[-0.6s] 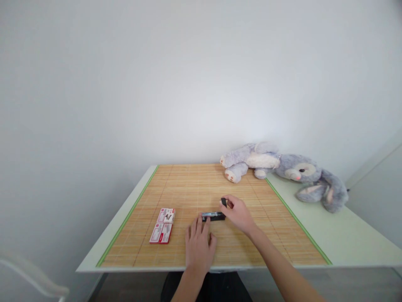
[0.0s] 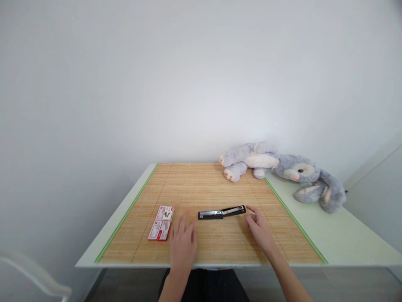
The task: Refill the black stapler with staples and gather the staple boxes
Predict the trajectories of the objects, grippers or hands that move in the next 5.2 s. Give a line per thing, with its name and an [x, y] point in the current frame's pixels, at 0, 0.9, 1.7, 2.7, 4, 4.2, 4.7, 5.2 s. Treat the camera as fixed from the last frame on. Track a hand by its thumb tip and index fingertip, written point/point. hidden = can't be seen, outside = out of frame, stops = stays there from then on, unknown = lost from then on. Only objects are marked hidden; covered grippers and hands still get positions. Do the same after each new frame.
red and white staple box: [164, 231] [211, 232] [227, 229] [216, 230] [221, 229] [222, 229] [219, 229] [216, 231]
left hand: [191, 231]/[196, 219] [207, 242]/[209, 227] [215, 242]/[213, 225] [211, 238]/[213, 228] [210, 237]/[212, 229] [212, 237]/[214, 227] [214, 238]/[215, 227] [207, 223]/[205, 215]
right hand: [247, 214]/[247, 208] [228, 231]/[227, 232] [230, 227]/[234, 229] [220, 229]/[218, 231] [235, 229]/[231, 224] [231, 236]/[227, 230] [224, 237]/[221, 228] [219, 226]/[218, 225]

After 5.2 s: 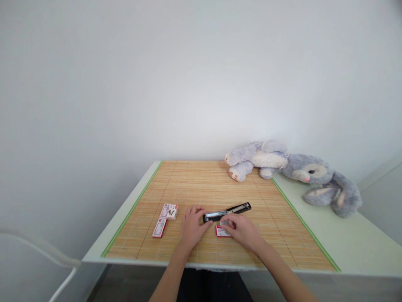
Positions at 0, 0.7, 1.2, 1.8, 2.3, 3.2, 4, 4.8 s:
black stapler: [227, 212] [222, 220] [221, 220] [230, 218] [216, 217] [228, 213] [237, 216] [224, 222]
red and white staple box: [222, 232] [222, 232] [222, 232] [222, 232] [222, 232] [222, 232] [213, 226] [216, 228]
left hand: [211, 222]/[209, 213] [215, 227]/[213, 218] [214, 226]/[213, 217] [214, 226]/[213, 217] [215, 227]/[213, 218] [211, 222]/[211, 212] [222, 236]/[218, 218] [222, 243]/[218, 224]
right hand: [223, 225]/[222, 225] [218, 221]/[217, 217] [218, 226]/[217, 224] [246, 207]/[243, 208] [213, 215]/[218, 214] [231, 217]/[230, 215] [236, 220]/[237, 217] [227, 240]/[225, 228]

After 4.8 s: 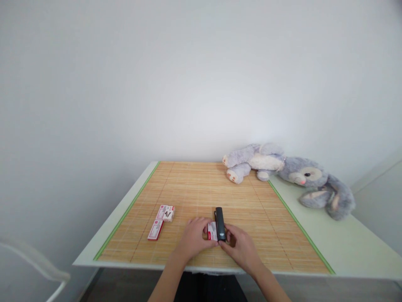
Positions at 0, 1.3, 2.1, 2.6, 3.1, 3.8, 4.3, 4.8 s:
red and white staple box: [161, 212] [160, 209] [212, 230] [211, 230] hidden hidden hidden hidden
red and white staple box: [155, 230] [155, 230] [155, 230] [156, 229] [209, 226] stops
left hand: [218, 245]/[215, 226] [167, 208]/[160, 206] [212, 226]/[212, 227] [159, 230]/[149, 223] [213, 230]/[208, 223] [208, 226]/[210, 227] [209, 227]/[212, 228] [173, 214]/[171, 214]
right hand: [223, 242]/[222, 230] [223, 243]/[223, 227] [223, 244]/[223, 232] [222, 243]/[223, 229] [222, 243]/[222, 229] [217, 244]/[218, 230] [218, 243]/[219, 230] [215, 244]/[220, 221]

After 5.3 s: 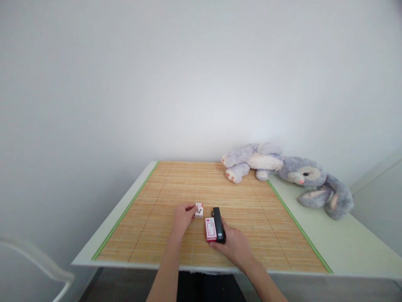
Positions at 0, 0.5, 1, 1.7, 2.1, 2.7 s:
black stapler: [219, 225] [218, 224] [218, 224] [239, 223] [271, 223] [270, 224]
red and white staple box: [210, 228] [210, 228] [210, 228] [231, 224] [263, 224] [264, 228]
small white box with black picture: [199, 210] [209, 211] [209, 212] [227, 212] [256, 212] [256, 213]
left hand: [199, 207]/[198, 206] [209, 210]/[208, 206] [203, 213]/[202, 207] [234, 225]/[222, 211] [269, 231]/[251, 211] [260, 238]/[256, 212]
right hand: [214, 243]/[218, 218] [214, 241]/[217, 224] [215, 243]/[218, 218] [240, 241]/[236, 226] [274, 242]/[269, 232] [272, 243]/[268, 232]

